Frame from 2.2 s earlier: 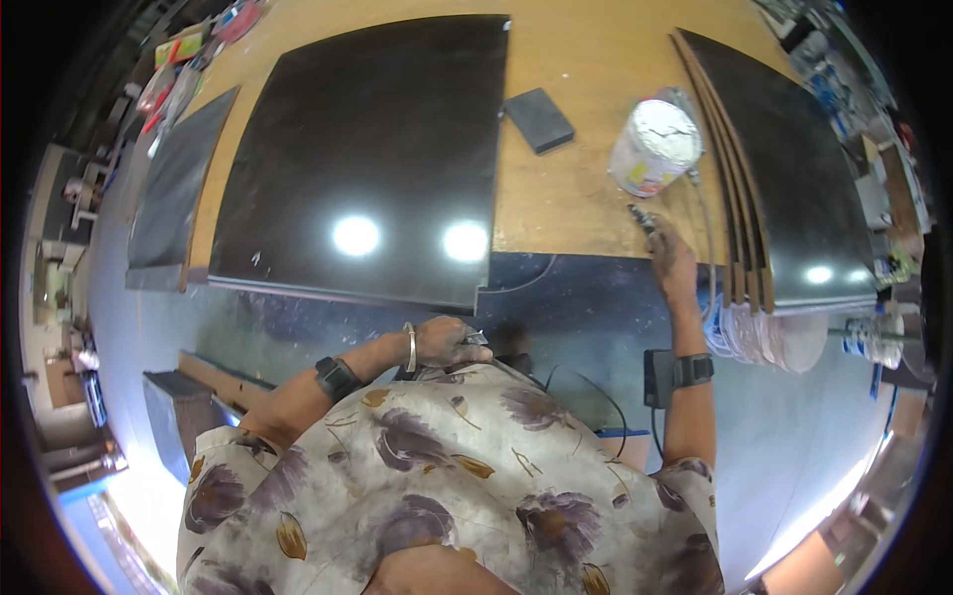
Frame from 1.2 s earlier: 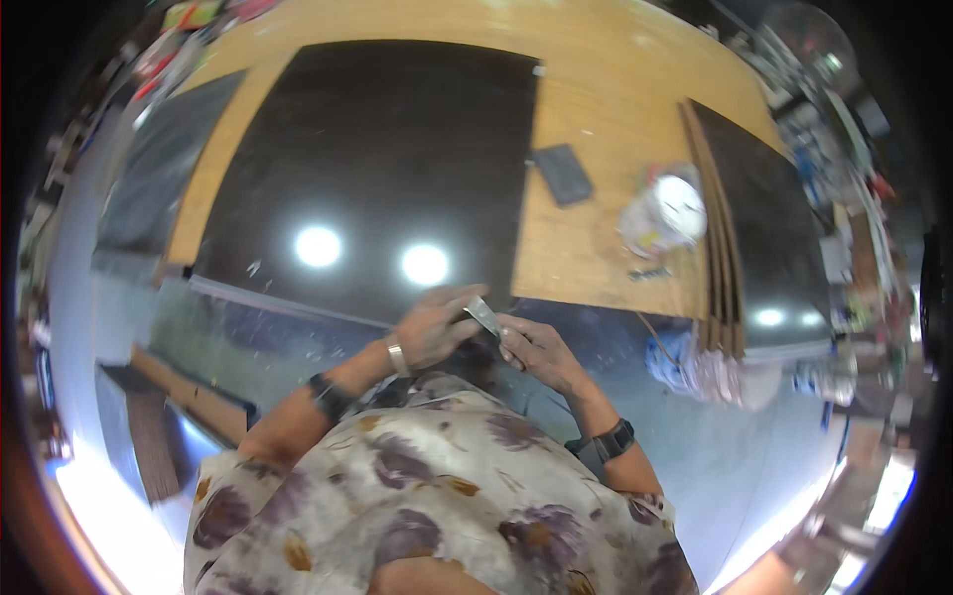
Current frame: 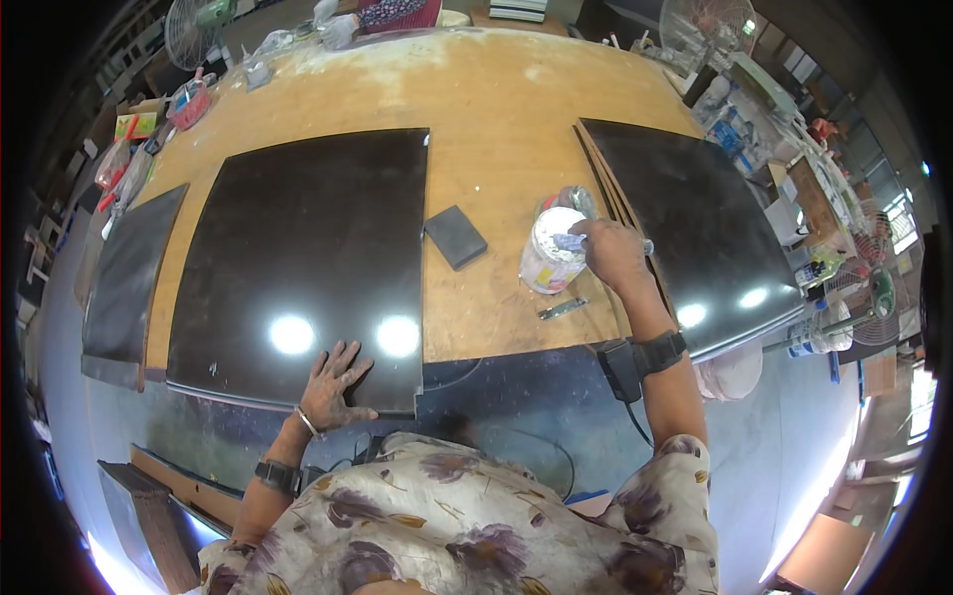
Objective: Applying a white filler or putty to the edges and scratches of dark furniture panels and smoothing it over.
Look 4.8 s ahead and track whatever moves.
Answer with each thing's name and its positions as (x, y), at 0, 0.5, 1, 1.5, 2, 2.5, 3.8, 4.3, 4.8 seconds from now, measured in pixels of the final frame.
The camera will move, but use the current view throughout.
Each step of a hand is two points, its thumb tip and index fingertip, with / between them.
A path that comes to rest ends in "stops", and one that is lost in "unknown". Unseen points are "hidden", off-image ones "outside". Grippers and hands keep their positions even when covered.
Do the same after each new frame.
putty-smeared metal scraper blade: (587, 242) (590, 237) (587, 231) (582, 229) (583, 231) (586, 226) (570, 247) (540, 365) (406, 495)
left hand: (374, 421)/(368, 361) (374, 422)/(370, 361) (372, 421)/(370, 361) (373, 421)/(369, 362) (374, 420)/(369, 361) (373, 420)/(369, 361) (372, 423)/(368, 362) (375, 416)/(377, 353) (293, 405)/(297, 380)
right hand: (593, 241)/(578, 234) (595, 234)/(582, 226) (594, 233)/(581, 221) (582, 231)/(576, 220) (587, 229)/(581, 220) (594, 226)/(583, 217) (573, 245)/(568, 232) (543, 353)/(537, 353) (411, 486)/(409, 484)

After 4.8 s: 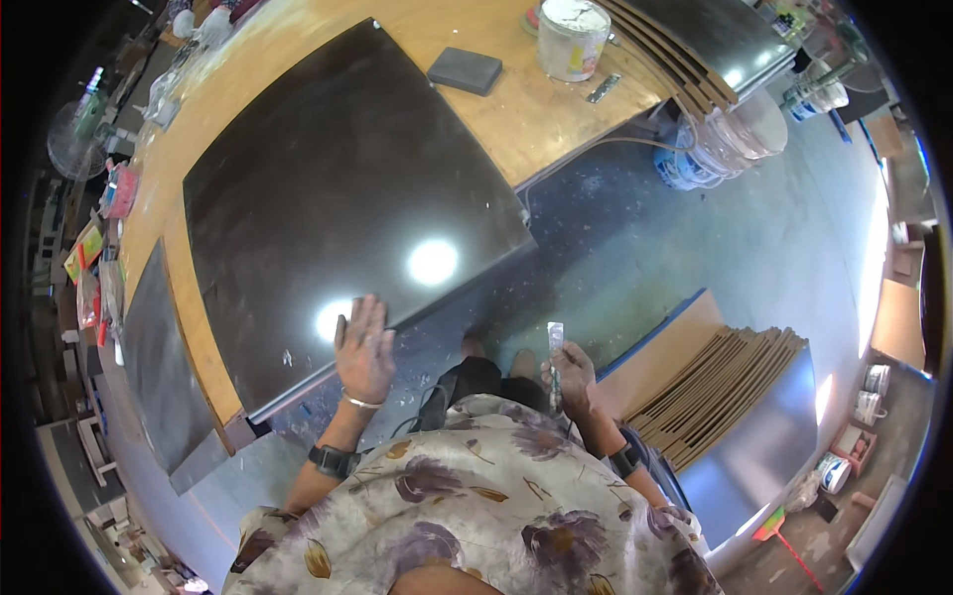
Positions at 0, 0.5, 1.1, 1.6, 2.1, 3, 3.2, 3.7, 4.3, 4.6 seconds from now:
large glossy dark furniture panel: (340, 201) (340, 201) (322, 173) (296, 158) (310, 136) (371, 196) (375, 202) (360, 197) (284, 156) (303, 165)
putty-smeared metal scraper blade: (555, 361) (578, 384) (574, 397) (565, 384) (571, 365) (597, 400) (597, 410) (588, 393) (564, 363) (569, 364)
left hand: (393, 337)/(384, 305) (344, 359)/(363, 349) (319, 287)/(332, 261) (316, 252)/(324, 219) (350, 138)/(409, 98) (454, 287)/(476, 260) (454, 295)/(476, 269) (426, 301)/(448, 272) (287, 273)/(282, 238) (298, 289)/(292, 252)
right hand: (556, 348)/(552, 348) (577, 370)/(572, 365) (574, 389)/(568, 379) (562, 374)/(558, 365) (570, 362)/(566, 355) (594, 400)/(591, 391) (595, 411)/(592, 405) (586, 393)/(584, 379) (564, 352)/(559, 339) (569, 356)/(566, 343)

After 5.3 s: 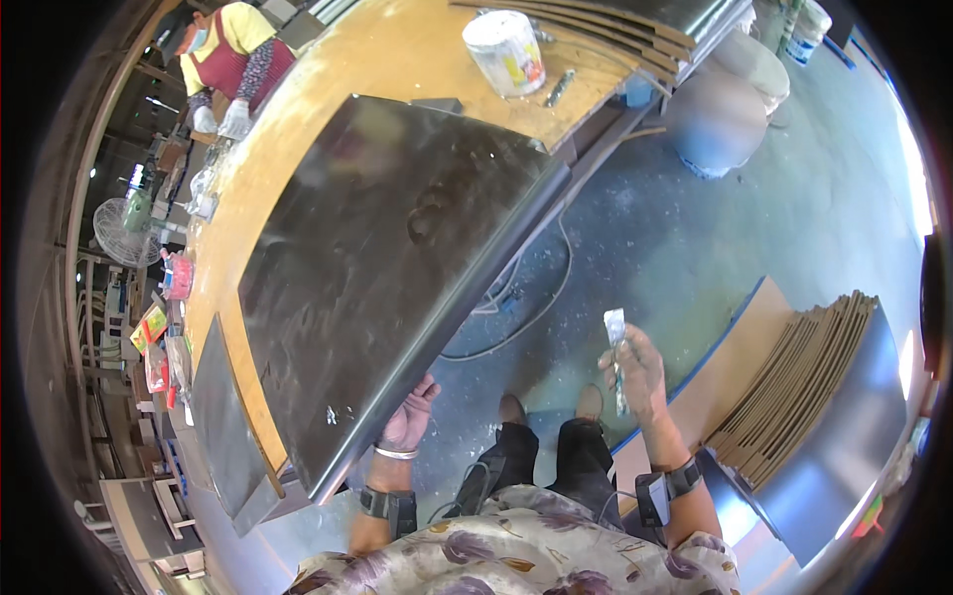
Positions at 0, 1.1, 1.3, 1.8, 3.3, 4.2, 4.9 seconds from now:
large glossy dark furniture panel: (380, 256) (381, 235) stops
putty-smeared metal scraper blade: (616, 354) (545, 242) (560, 259) (565, 247) (564, 224) (560, 243) (549, 219)
left hand: (391, 396)/(406, 370) (425, 271)/(412, 232) (423, 211)/(408, 176) (403, 206)/(397, 176) unknown
right hand: (622, 342)/(613, 327) (528, 239)/(528, 222) (553, 251)/(546, 237) (570, 260)/(565, 238) (559, 238)/(569, 207) (553, 264)/(554, 230) (540, 237)/(557, 203)

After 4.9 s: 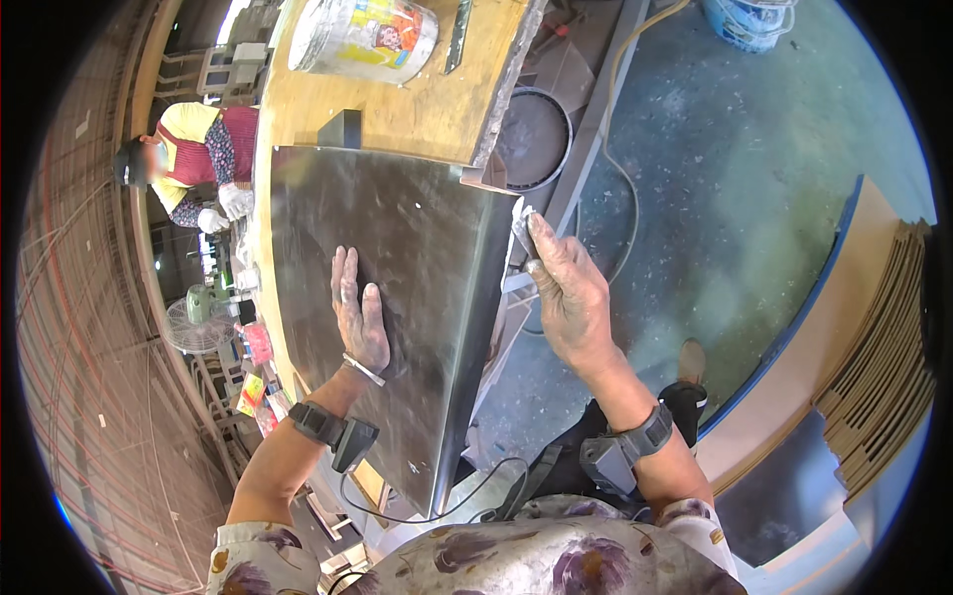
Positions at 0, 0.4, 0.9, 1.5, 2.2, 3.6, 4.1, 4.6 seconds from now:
putty-smeared metal scraper blade: (530, 241) (550, 226) (529, 235) (502, 325) (541, 214) (535, 395) (529, 325) (519, 301)
right hand: (531, 266)/(530, 219) (559, 249)/(552, 197) (548, 268)/(527, 217) (514, 358)/(498, 306) (561, 244)/(543, 202) (531, 401)/(521, 367) (533, 302)/(514, 281) (517, 305)/(509, 265)

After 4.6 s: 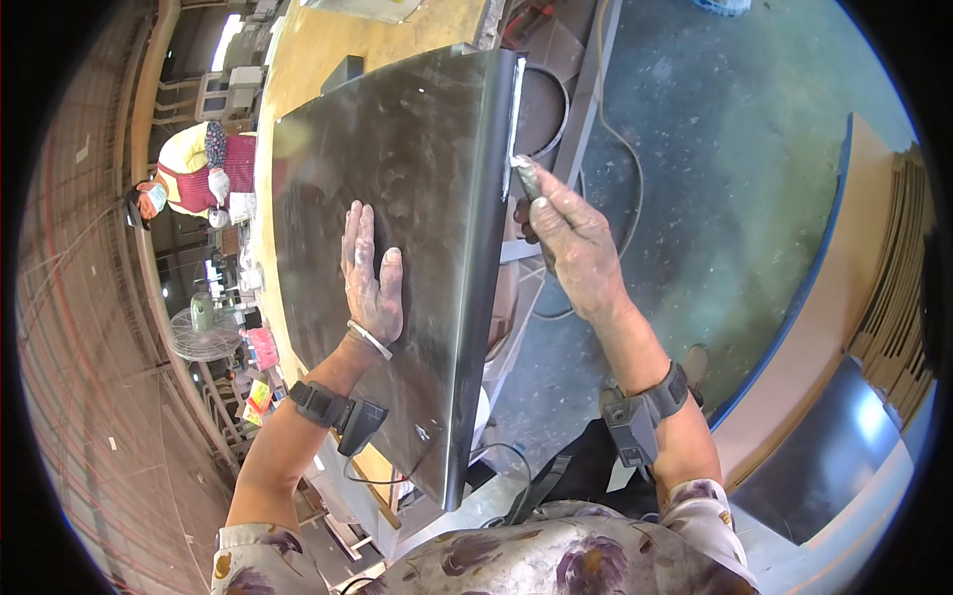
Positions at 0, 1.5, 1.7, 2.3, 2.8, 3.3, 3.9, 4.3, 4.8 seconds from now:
putty-smeared metal scraper blade: (536, 201) (504, 351) (569, 216) (523, 179) (536, 138) (507, 252) (532, 323) (522, 233) (541, 236)
right hand: (534, 200)/(521, 166) (528, 369)/(502, 323) (563, 255)/(553, 206) (529, 203)/(523, 159) (560, 163)/(539, 125) (534, 296)/(510, 239) (536, 354)/(517, 305) (525, 253)/(515, 209) (547, 270)/(534, 218)

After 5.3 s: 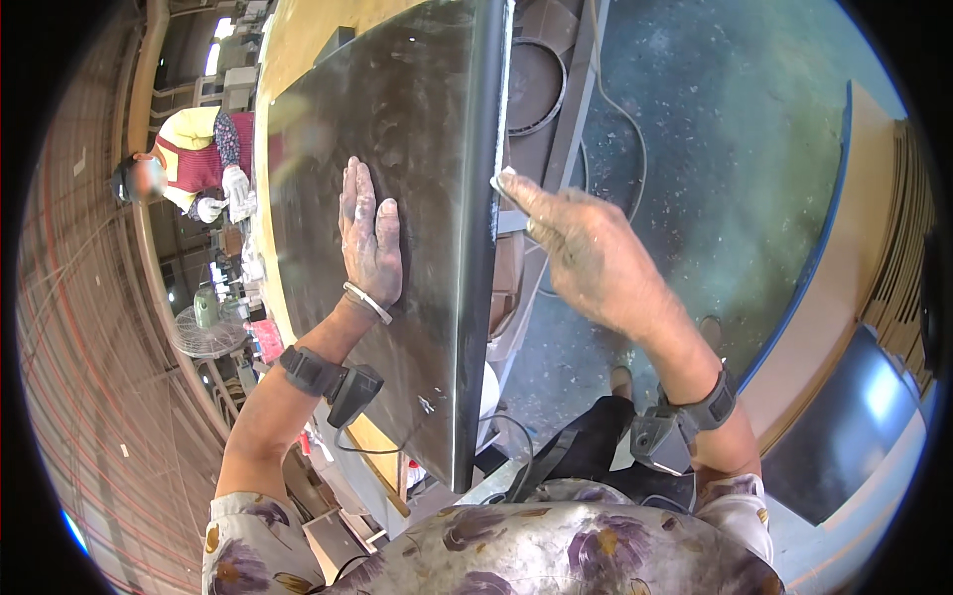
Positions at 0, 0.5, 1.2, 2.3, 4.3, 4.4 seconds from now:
putty-smeared metal scraper blade: (511, 195) (498, 307) (572, 359) (532, 211) (559, 311) (554, 301)
left hand: (386, 205)/(362, 164) (384, 204)/(362, 162) (413, 272)/(382, 225) unknown
right hand: (546, 239)/(513, 179) (526, 354)/(497, 295) (576, 344)/(566, 303) (544, 243)/(527, 198) (550, 307)/(531, 269) (553, 294)/(536, 256)

